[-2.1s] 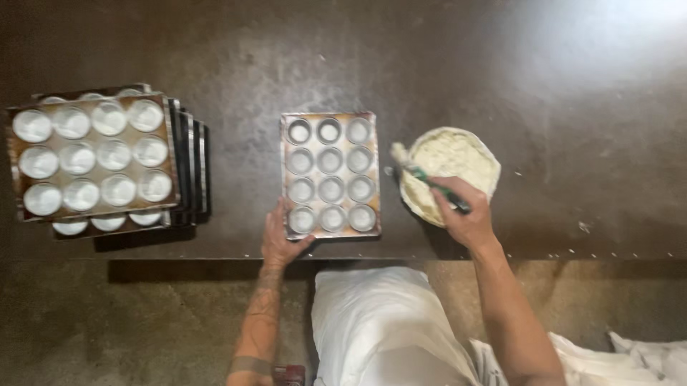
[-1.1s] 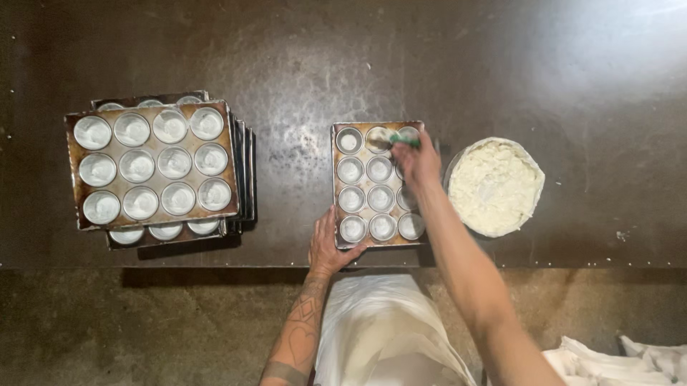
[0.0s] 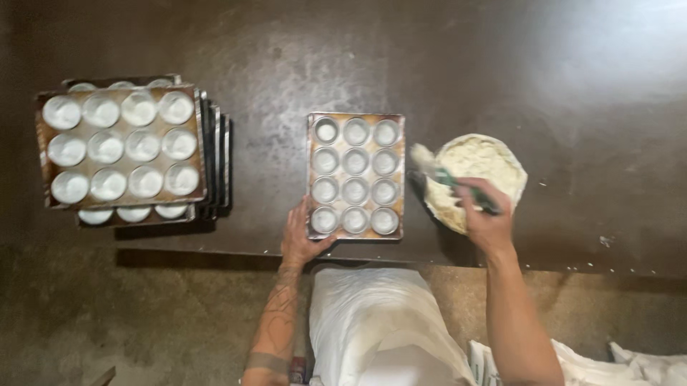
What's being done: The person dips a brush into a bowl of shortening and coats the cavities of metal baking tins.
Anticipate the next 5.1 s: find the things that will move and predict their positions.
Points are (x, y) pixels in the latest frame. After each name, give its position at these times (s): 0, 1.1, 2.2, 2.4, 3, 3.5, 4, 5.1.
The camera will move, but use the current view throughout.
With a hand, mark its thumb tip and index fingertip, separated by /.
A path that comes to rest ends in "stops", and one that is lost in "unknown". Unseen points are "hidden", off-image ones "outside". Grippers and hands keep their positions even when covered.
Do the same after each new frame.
green-handled pastry brush: (449, 180) (363, 134) (406, 193) (401, 193) (468, 192) (422, 202) (403, 237) (486, 221)
twelve-cup metal muffin tin: (355, 176) (354, 176) (364, 168) (365, 163) (341, 155) (124, 123) (141, 142) (141, 142)
twelve-cup metal muffin tin: hidden hidden hidden hidden hidden (355, 166) (355, 166) (368, 177)
left hand: (337, 238)/(304, 196) (335, 239)/(301, 195) (325, 223)/(315, 209) (322, 214)/(315, 205) (292, 214)/(288, 197) (83, 198)/(84, 190) (150, 234)/(162, 233) (354, 238)/(318, 192)
right hand: (460, 189)/(456, 181) (388, 137)/(376, 135) (437, 195)/(417, 191) (432, 190)/(410, 189) (515, 211)/(487, 194) (456, 214)/(436, 201) (419, 240)/(408, 231) (493, 228)/(490, 221)

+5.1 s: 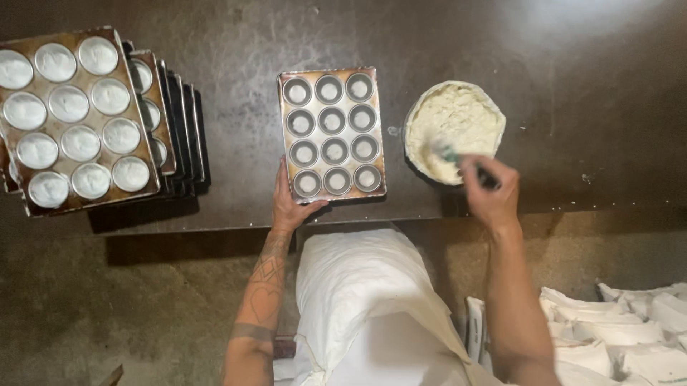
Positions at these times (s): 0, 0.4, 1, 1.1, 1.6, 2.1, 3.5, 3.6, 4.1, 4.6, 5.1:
green-handled pastry brush: (456, 159) (379, 186) (391, 180) (416, 175) (465, 132) (353, 194) (465, 141) (468, 146) (313, 200) (318, 172) (430, 187)
right hand: (464, 164)/(461, 159) (401, 211)/(387, 201) (420, 175)/(407, 178) (451, 179)/(431, 175) (467, 125)/(468, 126) (384, 216)/(359, 206) (471, 131)/(471, 134) (479, 142)/(475, 144) (345, 222)/(329, 214) (322, 151)/(320, 166) (447, 187)/(436, 183)

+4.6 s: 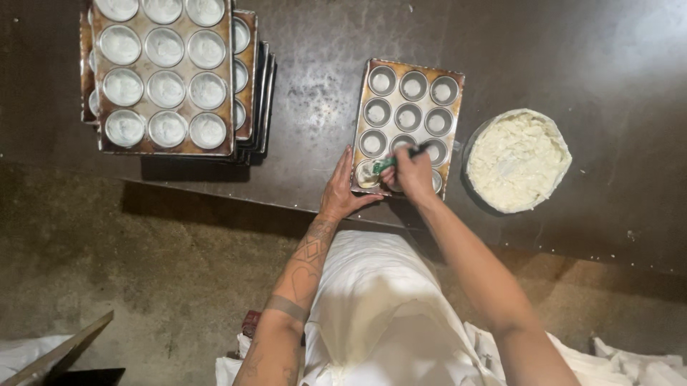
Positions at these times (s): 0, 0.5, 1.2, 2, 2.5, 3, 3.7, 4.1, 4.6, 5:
green-handled pastry brush: (386, 163) (505, 202) (543, 168) (440, 152) (518, 172) (549, 164) (402, 148) (424, 157) (546, 160) (483, 171)
right hand: (398, 143)/(389, 157) (526, 205)/(510, 200) (542, 165)/(543, 162) (432, 150)/(434, 148) (545, 180)/(524, 170) (558, 161)/(550, 163) (405, 165)/(397, 157) (457, 158)/(437, 157) (554, 157)/(550, 157) (493, 186)/(490, 174)

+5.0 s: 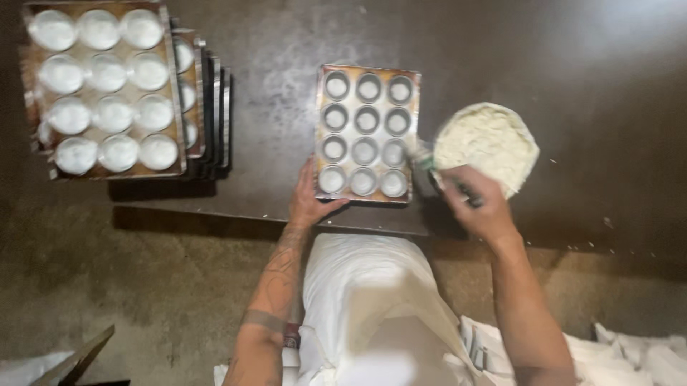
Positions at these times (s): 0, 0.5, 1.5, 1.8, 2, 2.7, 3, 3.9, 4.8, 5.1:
green-handled pastry brush: (436, 172) (328, 158) (512, 147) (490, 153) (422, 142) (419, 123) (509, 162) (386, 136) (421, 155) (498, 191)
twelve-cup metal muffin tin: (366, 135) (363, 137) (366, 136) (365, 135) (364, 136) (362, 137) (365, 136) (366, 136) (356, 138) (346, 141)
left hand: (348, 202)/(311, 157) (345, 206)/(307, 155) (347, 202)/(311, 157) (346, 202)/(311, 156) (345, 202)/(309, 155) (345, 205)/(308, 157) (345, 202)/(309, 156) (348, 201)/(312, 155) (335, 205)/(308, 162) (325, 208)/(296, 164)
right hand: (447, 186)/(443, 175) (340, 179)/(338, 170) (522, 137)/(516, 140) (507, 149)/(501, 150) (440, 166)/(425, 147) (447, 117)/(431, 119) (531, 160)/(516, 155) (418, 164)/(388, 148) (443, 163)/(426, 155) (499, 194)/(496, 189)

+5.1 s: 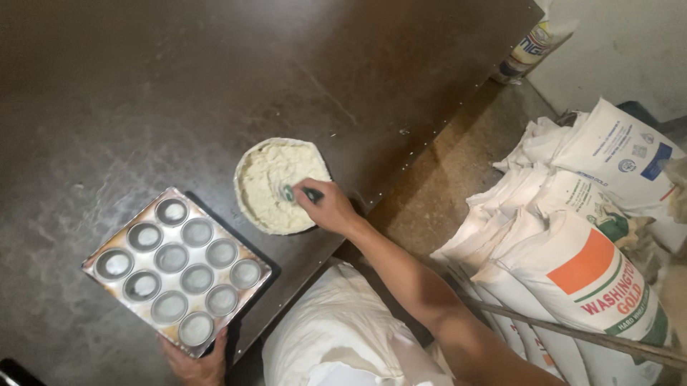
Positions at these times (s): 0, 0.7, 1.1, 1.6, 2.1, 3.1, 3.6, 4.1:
green-handled pastry brush: (296, 193) (208, 245) (154, 276) (164, 248) (296, 166) (178, 208) (208, 185) (287, 168)
twelve-cup metal muffin tin: (182, 269) (185, 253) (187, 253) (180, 257) (187, 255) (194, 254) (192, 255) (197, 254)
left hand: (225, 328)/(160, 331) (229, 309)/(167, 312) (233, 308)/(164, 314) (230, 310)/(159, 317) (232, 310)/(165, 316) (239, 309)/(171, 314) stops
right hand: (298, 195)/(296, 192) (236, 253)/(216, 245) (184, 270)/(171, 276) (168, 229)/(169, 236) (301, 159)/(300, 162) (211, 215)/(189, 217) (224, 168)/(217, 177) (288, 162)/(290, 165)

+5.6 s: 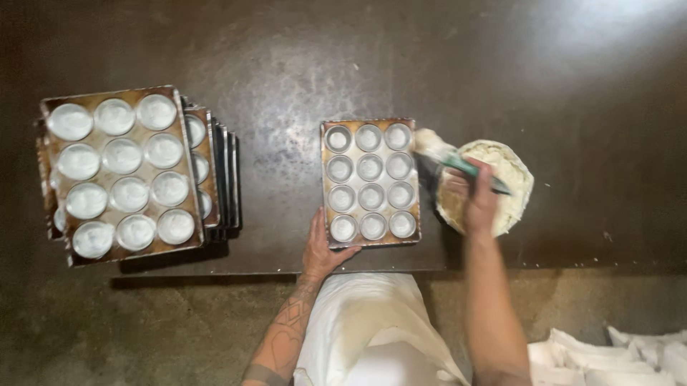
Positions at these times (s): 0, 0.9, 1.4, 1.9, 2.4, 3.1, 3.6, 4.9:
green-handled pastry brush: (457, 164) (404, 166) (338, 134) (415, 168) (421, 209) (447, 197) (469, 193) (405, 230)
twelve-cup metal muffin tin: (370, 182) (370, 180) (371, 181) (375, 178) (386, 173) (359, 160) (131, 146) (123, 161)
left hand: (359, 249)/(321, 208) (360, 247)/(320, 206) (361, 247)/(320, 205) (364, 247)/(323, 204) (374, 237)/(335, 202) (314, 213)/(309, 198) (226, 224)/(195, 208) (147, 250)/(109, 255)
right hand: (489, 168)/(467, 159) (422, 186)/(417, 172) (345, 149)/(340, 144) (445, 173)/(428, 167) (445, 206)/(428, 205) (488, 198)/(462, 191) (514, 198)/(488, 185) (428, 230)/(414, 223)

